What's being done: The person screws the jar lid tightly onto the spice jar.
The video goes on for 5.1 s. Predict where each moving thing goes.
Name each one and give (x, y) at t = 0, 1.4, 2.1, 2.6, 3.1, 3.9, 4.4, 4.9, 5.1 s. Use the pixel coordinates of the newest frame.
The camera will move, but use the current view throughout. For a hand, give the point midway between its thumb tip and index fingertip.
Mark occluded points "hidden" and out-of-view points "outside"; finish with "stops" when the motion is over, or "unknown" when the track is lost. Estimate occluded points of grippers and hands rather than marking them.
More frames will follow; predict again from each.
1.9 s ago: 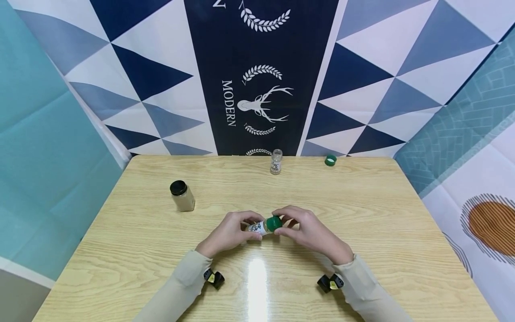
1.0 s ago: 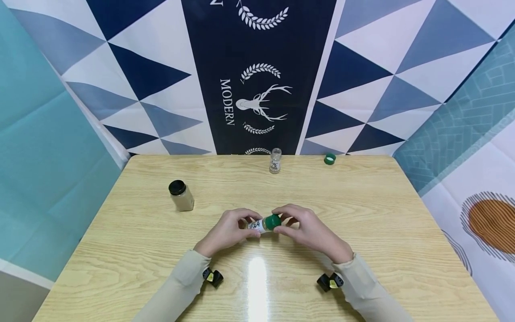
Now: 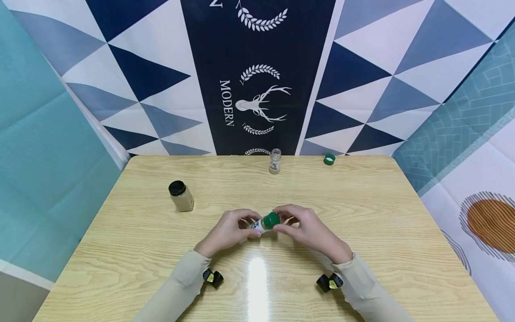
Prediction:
clear spice jar with white label: (260, 225) (261, 225) (261, 225) (262, 227) (262, 227) (261, 226) (260, 220) (259, 217) (258, 215)
green jar lid: (271, 220) (268, 218) (265, 217) (262, 217) (262, 217) (262, 215) (261, 210) (259, 207) (257, 205)
left hand: (270, 227) (267, 226) (267, 225) (269, 226) (268, 227) (268, 226) (267, 220) (265, 217) (264, 216)
right hand: (281, 220) (280, 222) (280, 224) (276, 228) (276, 230) (274, 228) (272, 223) (271, 220) (269, 218)

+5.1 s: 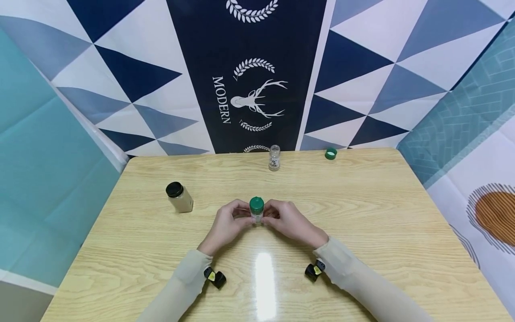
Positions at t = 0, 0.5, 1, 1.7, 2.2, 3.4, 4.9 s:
clear spice jar with white label: (257, 215) (253, 210) (252, 205) (249, 198) (248, 194) (246, 184) (243, 178)
green jar lid: (256, 204) (252, 199) (250, 194) (248, 187) (247, 183) (244, 173) (242, 167)
left hand: (263, 215) (259, 210) (257, 205) (256, 198) (254, 195) (251, 185) (247, 178)
right hand: (268, 217) (265, 211) (263, 207) (261, 200) (260, 196) (257, 185) (256, 180)

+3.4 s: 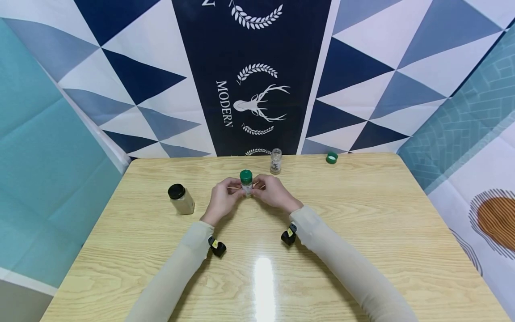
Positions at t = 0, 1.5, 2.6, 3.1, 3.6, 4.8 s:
clear spice jar with white label: (247, 187) (244, 181) (242, 178) (240, 178) (235, 178) (232, 176)
green jar lid: (245, 176) (244, 170) (241, 167) (239, 167) (233, 167) (230, 165)
left hand: (252, 187) (249, 181) (247, 178) (245, 178) (240, 178) (238, 184)
right hand: (259, 188) (257, 182) (255, 181) stops

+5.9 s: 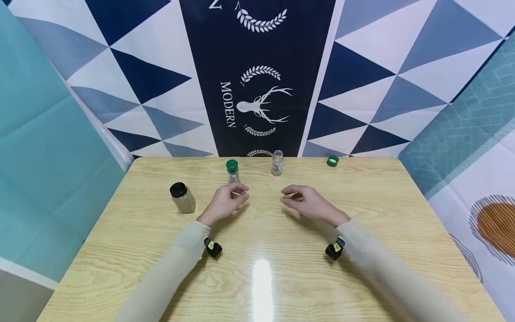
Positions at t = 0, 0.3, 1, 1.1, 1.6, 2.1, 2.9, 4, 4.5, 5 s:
left hand: (257, 192) (261, 189) (269, 177) (270, 176) (270, 169) (274, 165) (286, 162) (286, 157) (289, 162) (288, 165)
right hand: (291, 196) (304, 193) (325, 183) (328, 181) (340, 176) (345, 172) (347, 171) (348, 165) (347, 162) (344, 158)

